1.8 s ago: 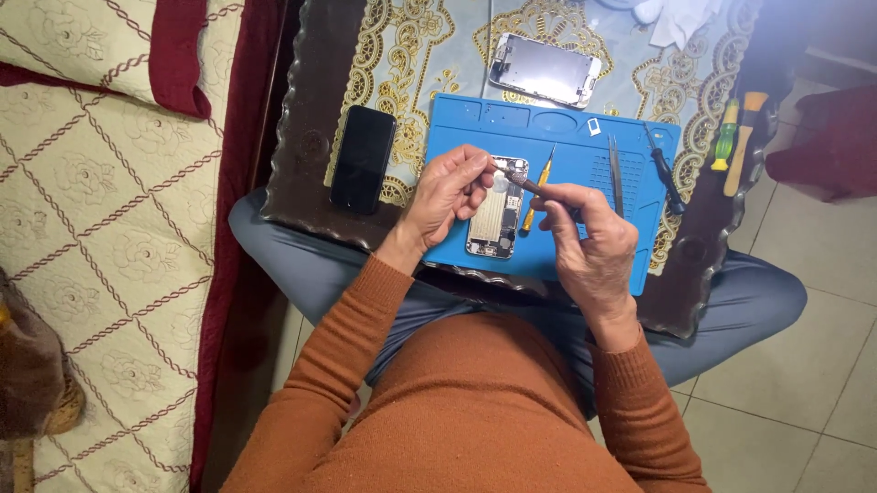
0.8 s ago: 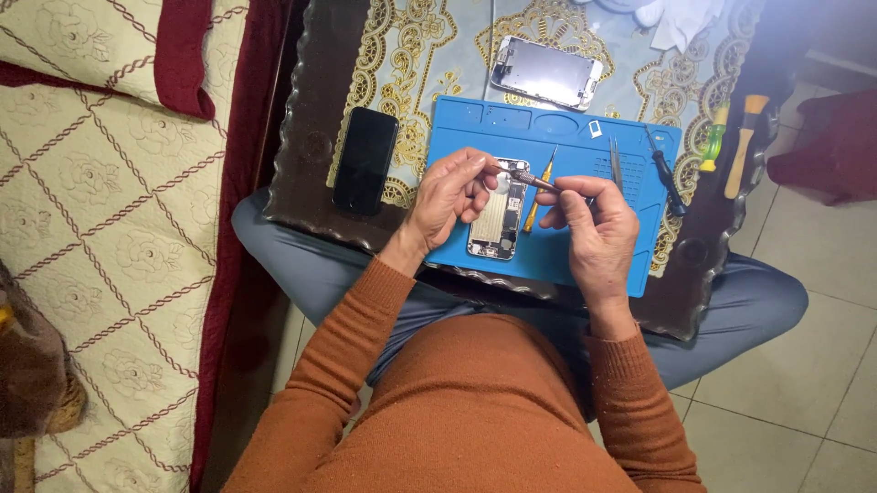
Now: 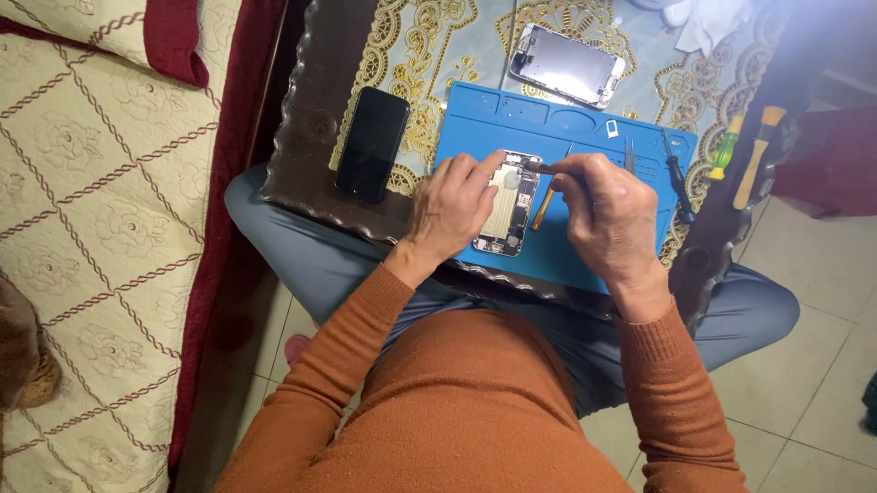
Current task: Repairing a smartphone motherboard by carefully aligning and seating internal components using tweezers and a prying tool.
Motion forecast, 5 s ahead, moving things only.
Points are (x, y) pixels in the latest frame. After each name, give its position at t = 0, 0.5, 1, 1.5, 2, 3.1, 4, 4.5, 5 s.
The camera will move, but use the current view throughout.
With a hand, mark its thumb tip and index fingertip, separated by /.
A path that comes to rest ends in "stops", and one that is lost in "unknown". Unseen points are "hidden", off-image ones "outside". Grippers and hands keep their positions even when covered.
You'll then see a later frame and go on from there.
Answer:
silver precision screwdriver: (547, 168) (541, 166) (537, 165) (525, 161) (517, 158) (520, 155) stops
right hand: (555, 172)/(553, 169) (545, 170)/(544, 169) (543, 169)/(544, 170) (531, 151)/(543, 162) (530, 147)/(544, 166) (530, 146)/(543, 149) (538, 143)/(547, 151) (535, 148)/(541, 159) (534, 149)/(540, 158)

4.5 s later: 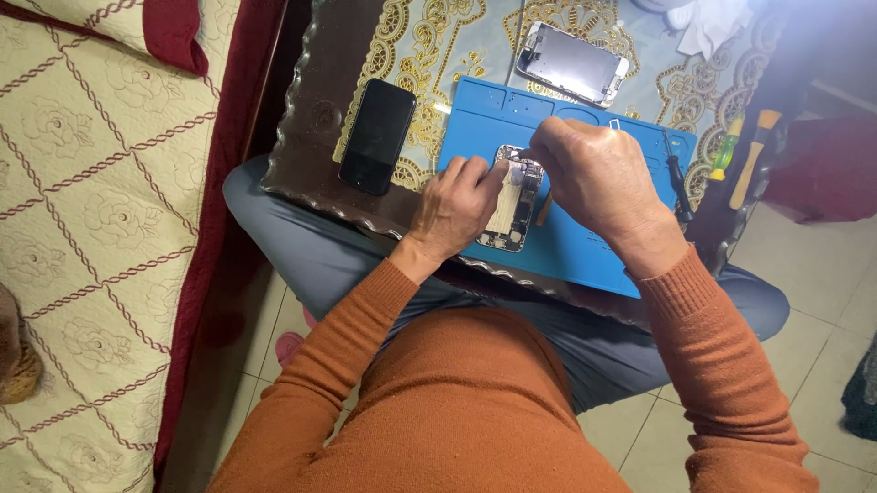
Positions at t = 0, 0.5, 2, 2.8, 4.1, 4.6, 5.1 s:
silver precision screwdriver: (530, 153) (529, 154) (580, 196) (593, 185) (551, 132) stops
left hand: (497, 175)/(502, 166) (495, 176)/(502, 166) (495, 182)/(503, 163) (495, 183)/(504, 166) (495, 183)/(503, 168) (494, 183)/(502, 168) (489, 148)/(495, 135)
right hand: (540, 144)/(545, 156) (538, 145)/(545, 154) (590, 206)/(581, 198) (603, 195)/(593, 186) (558, 143)/(548, 134) (560, 138)/(549, 126) (566, 145)/(543, 136)

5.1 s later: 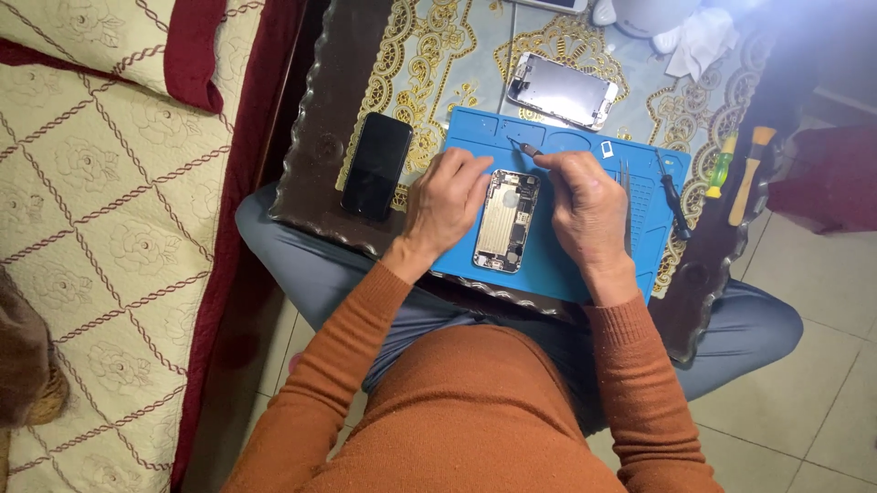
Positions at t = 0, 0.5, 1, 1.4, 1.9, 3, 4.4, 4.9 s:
left hand: (486, 174)/(492, 161) (488, 154)/(501, 134) (489, 146)/(493, 137) (499, 144)/(512, 130) (496, 135)/(507, 135) (500, 136)/(506, 134) (497, 137)/(501, 145) (499, 138)/(502, 149)
right hand: (558, 168)/(534, 161) (558, 169)/(533, 162) (557, 169)/(541, 155) (559, 172)/(546, 156) (562, 172)/(553, 155) (567, 178)/(555, 161) (563, 178)/(553, 167) (562, 180)/(554, 172)

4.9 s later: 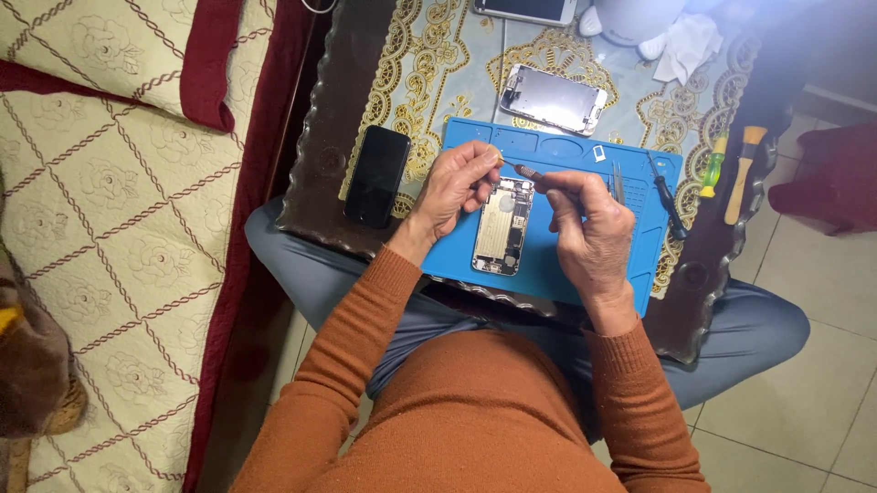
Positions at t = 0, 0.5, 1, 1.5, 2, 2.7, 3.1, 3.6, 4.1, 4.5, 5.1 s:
silver precision screwdriver: (537, 177) (539, 178) (550, 179) (553, 180) (558, 182) (539, 187) (531, 187) (518, 191) (517, 190) (503, 188) (500, 183)
left hand: (493, 150)/(496, 160) (494, 152)/(497, 161) (492, 152)/(502, 162) (478, 165)/(487, 171) (476, 181)/(483, 185) (488, 207)/(487, 183) (486, 209)/(494, 191) (483, 209)/(491, 195) stops
right hand: (553, 188)/(545, 181) (558, 188)/(551, 181) (571, 185)/(566, 176) (579, 185)/(573, 179) (589, 185)/(580, 184) (550, 192)/(545, 185) (538, 192)/(534, 189) (519, 195)/(520, 194) (516, 193)/(520, 194) (509, 180)/(518, 191) (514, 172)/(526, 180)

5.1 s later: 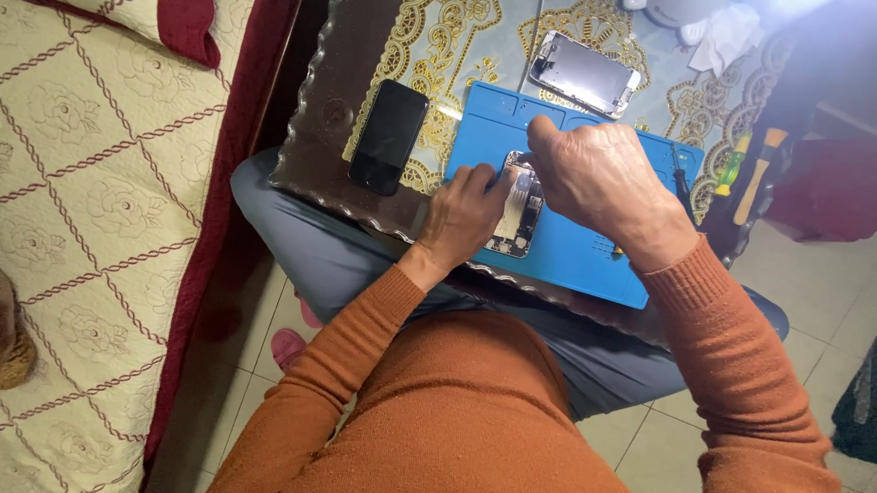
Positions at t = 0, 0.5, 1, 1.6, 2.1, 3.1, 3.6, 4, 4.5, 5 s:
silver precision screwdriver: (526, 157) (525, 152) (527, 148) (579, 205) (579, 215) (586, 200) stops
left hand: (504, 182)/(510, 172) (503, 184)/(508, 176) (501, 185)/(508, 174) (514, 200)/(518, 192) (474, 444)/(473, 457) (513, 132)/(529, 125) (507, 129)/(517, 111) (509, 137)/(512, 127) stops
right hand: (543, 148)/(555, 157) (538, 140)/(553, 151) (538, 137)/(554, 142) (585, 224)/(581, 209) (585, 235)/(584, 217) (596, 221)/(593, 204) stops

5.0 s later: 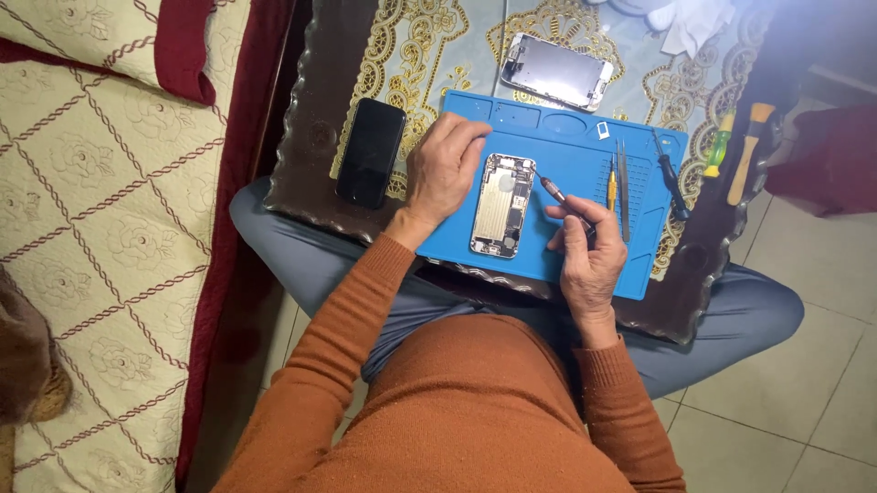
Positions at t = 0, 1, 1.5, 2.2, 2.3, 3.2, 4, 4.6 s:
silver precision screwdriver: (559, 196) (542, 173) (562, 148) (560, 158) (559, 160) (565, 197) (582, 195) (579, 196)
left hand: (480, 139)/(489, 133) (490, 180)/(488, 157) (490, 180)/(487, 159) (483, 178)/(497, 165) (485, 176)/(493, 158) (492, 160)/(490, 151) (491, 236)/(489, 206) (493, 193)/(494, 169)
right hand: (572, 213)/(567, 198) (543, 175)/(547, 171) (572, 155)/(571, 148) (567, 167)/(566, 157) (568, 170)/(566, 160) (578, 213)/(576, 202) (584, 217)/(580, 203) (577, 226)/(570, 209)

